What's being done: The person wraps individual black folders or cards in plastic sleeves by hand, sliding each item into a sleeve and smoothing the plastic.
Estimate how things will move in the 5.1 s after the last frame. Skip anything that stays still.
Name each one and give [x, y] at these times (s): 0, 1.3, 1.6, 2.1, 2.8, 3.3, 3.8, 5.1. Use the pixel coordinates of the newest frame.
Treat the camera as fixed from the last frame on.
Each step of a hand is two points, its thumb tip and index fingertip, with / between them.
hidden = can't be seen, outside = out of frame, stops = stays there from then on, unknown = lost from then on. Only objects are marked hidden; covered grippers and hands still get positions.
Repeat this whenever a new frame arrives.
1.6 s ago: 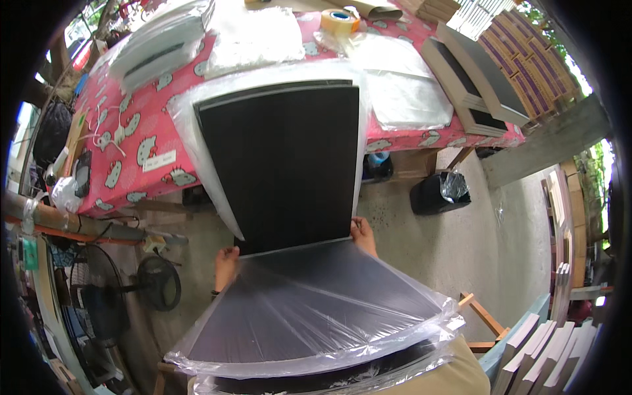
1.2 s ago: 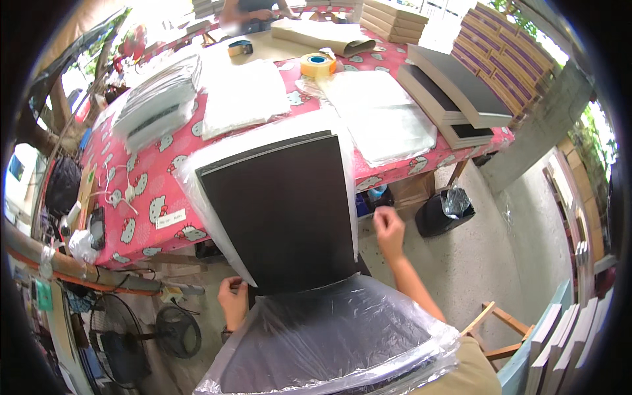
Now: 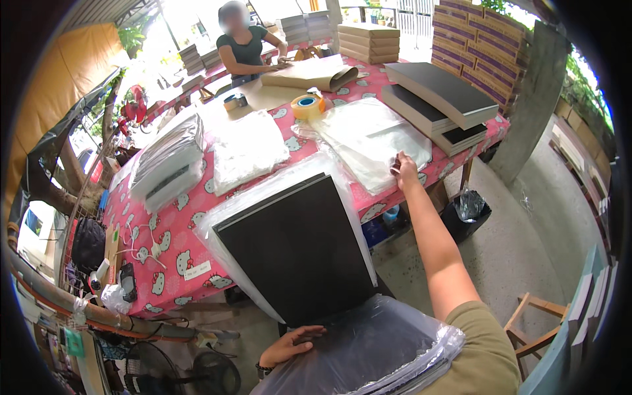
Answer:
black sheet pack in clear sleeve: [360, 354] [340, 366] [340, 366] [340, 366] [340, 366] [340, 366] [340, 366] hidden
clear plastic sleeve: [375, 140] [365, 146] [343, 259] [282, 294] [273, 312] [315, 306] [278, 260] [347, 356]
pack of black and white sheets: [301, 252] [301, 252] [301, 252] [301, 252] [301, 252] [301, 252] [310, 282] [349, 359]
left hand: [312, 345]/[321, 328] [244, 302]/[248, 290] [295, 278]/[287, 256] [271, 263]/[279, 266] [310, 304]/[304, 290] [254, 372]/[288, 352] [226, 266]/[208, 243] [282, 360]/[288, 355]
right hand: [399, 151]/[394, 152] [353, 196]/[344, 191] [283, 270]/[285, 267] [292, 255]/[300, 260] [281, 281]/[283, 276] [385, 189]/[362, 220] [349, 192]/[337, 184] [397, 312]/[389, 310]

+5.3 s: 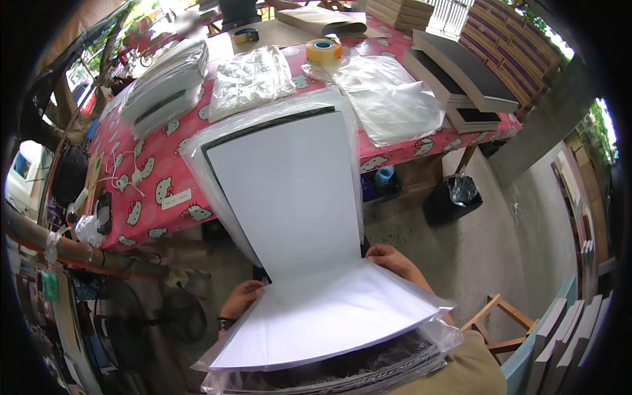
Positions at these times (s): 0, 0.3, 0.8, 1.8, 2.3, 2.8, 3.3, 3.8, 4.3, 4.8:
clear plastic sleeve: [326, 318] [322, 318] [318, 318] [312, 323] stops
clear plastic sleeve: [390, 99] [390, 99] [390, 99] [340, 165] [309, 225] [314, 203] [295, 238] [292, 239] [287, 240] [316, 223]
pack of black and white sheets: [326, 321] [322, 318] [319, 318] [311, 323] stops
left hand: [260, 292]/[262, 285] [252, 274]/[251, 266] [283, 287]/[290, 285] [286, 200]/[283, 182] [255, 196]/[260, 201] [208, 216]/[219, 234] [277, 197]/[278, 179] [270, 203]/[271, 198] [263, 203]/[268, 192] [231, 219]/[236, 221]
right hand: [370, 261]/[367, 258] [367, 232]/[362, 226] [374, 174]/[374, 173] [277, 187]/[285, 183] [276, 190]/[282, 199] [323, 142]/[316, 146] [284, 185]/[289, 189] [285, 186]/[288, 190] [280, 195]/[285, 198] [320, 151]/[315, 161]

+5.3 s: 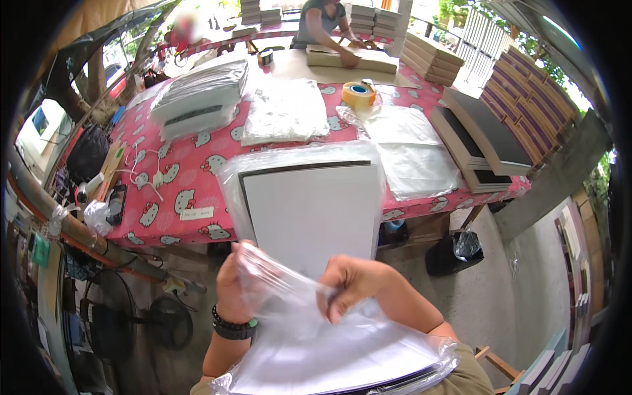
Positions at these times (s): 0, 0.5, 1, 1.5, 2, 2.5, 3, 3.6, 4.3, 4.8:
clear plastic sleeve: [301, 301] [334, 296] [279, 298] [337, 277] [318, 255] [316, 213] [308, 223] [327, 358] [325, 365] [323, 351]
pack of black and white sheets: [314, 225] [314, 225] [314, 225] [314, 225] [314, 225] [325, 249] [318, 254] [328, 359] [329, 364] [326, 350]
left hand: [234, 248]/[247, 255] [201, 304]/[221, 306] [177, 286]/[202, 258] [225, 310]/[260, 286] [222, 253]/[227, 219] [234, 210]/[233, 191] [232, 242]/[236, 237] [266, 309]/[266, 304] [289, 318]/[294, 314] [285, 308]/[289, 308]
right hand: [330, 321]/[329, 315] [456, 257]/[393, 225] [361, 333]/[352, 320] [418, 234]/[391, 243] [402, 240]/[398, 229] [389, 200]/[391, 185] [388, 223]/[377, 217] [367, 294]/[365, 290] [350, 300]/[347, 299] [395, 181]/[396, 182]

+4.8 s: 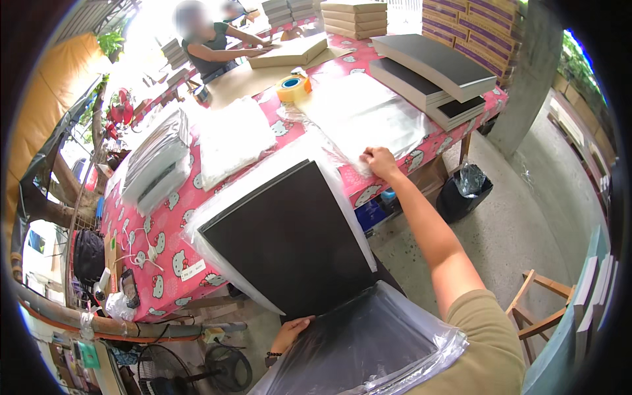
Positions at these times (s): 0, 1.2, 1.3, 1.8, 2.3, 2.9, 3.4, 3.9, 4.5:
clear plastic sleeve: [360, 346] [366, 343] [366, 343] [346, 364] stops
clear plastic sleeve: [370, 118] [367, 122] [365, 121] [357, 167] [289, 279] [260, 316] [239, 349] [243, 330] [241, 246]
pack of black and white sheets: [360, 346] [366, 343] [366, 343] [346, 364] stops
pack of black and white sheets: [294, 242] [294, 242] [294, 242] [294, 242] [294, 242] [294, 242] [294, 242] [294, 242] [294, 267]
left hand: [307, 321]/[313, 318] [305, 318]/[311, 316] [304, 318]/[311, 316] [265, 313]/[263, 297] [268, 267]/[267, 263] [270, 305]/[277, 299] [221, 319]/[239, 313] [197, 342]/[211, 324] [210, 245]/[201, 228]
right hand: [362, 156]/[364, 156] [377, 141]/[377, 141] [379, 140]/[379, 139] [350, 253]/[345, 250] [277, 267]/[281, 260] [315, 226]/[316, 251] [332, 332]/[329, 325] [379, 274]/[348, 294] [328, 183]/[317, 163]

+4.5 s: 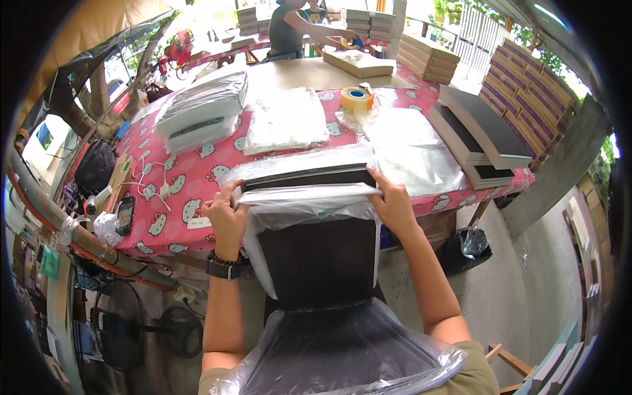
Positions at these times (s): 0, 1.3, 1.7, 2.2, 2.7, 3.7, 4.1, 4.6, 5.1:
clear plastic sleeve: [308, 205] [349, 346] [335, 357] stops
clear plastic sleeve: [413, 150] [413, 150] [413, 150] [413, 150] [416, 155] [329, 287] [319, 289] [307, 282] [313, 286]
pack of black and white sheets: [318, 252] [346, 348] [335, 357] stops
left hand: [241, 203]/[240, 183] [280, 317]/[279, 321] [272, 301]/[273, 309] [267, 304]/[261, 308] [264, 305]/[258, 306] [320, 249]/[320, 244] [315, 250]/[316, 240] [292, 238]/[296, 232] [306, 247]/[310, 242]
right hand: [373, 190]/[371, 170] [372, 288]/[374, 284] [371, 288]/[374, 285] [370, 286]/[373, 283] [440, 179]/[445, 179] [328, 250]/[334, 248] [323, 249]/[324, 248] [331, 239]/[329, 227] [317, 249]/[322, 249]

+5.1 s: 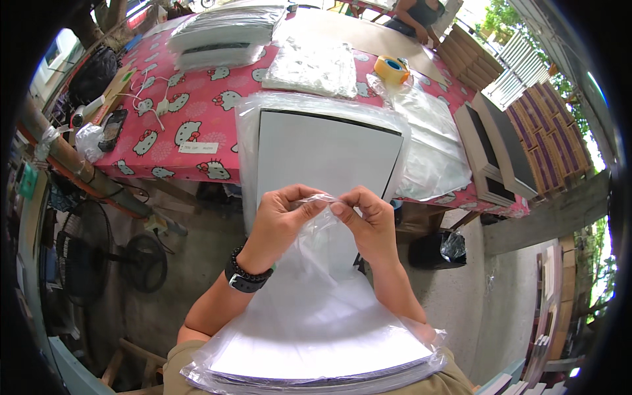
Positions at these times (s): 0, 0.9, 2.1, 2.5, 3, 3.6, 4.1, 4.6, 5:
clear plastic sleeve: [318, 247] [321, 251] [322, 257] [322, 246] [313, 240] [317, 257] [290, 228] [293, 229] [354, 238]
left hand: [324, 201]/[328, 196] [320, 200]/[322, 196] [332, 212]/[329, 208] [323, 203]/[331, 207] [298, 196]/[316, 202] [316, 220]/[318, 191] [233, 185]/[257, 170] [182, 196]/[205, 194] [213, 250]/[240, 245]
right hand: [334, 206]/[338, 208] [337, 206]/[335, 205] [343, 208]/[342, 217] [342, 203]/[343, 208] [338, 203]/[335, 206] [336, 201]/[334, 200] [381, 259]/[366, 263] [392, 266]/[362, 248] [437, 215]/[420, 200]

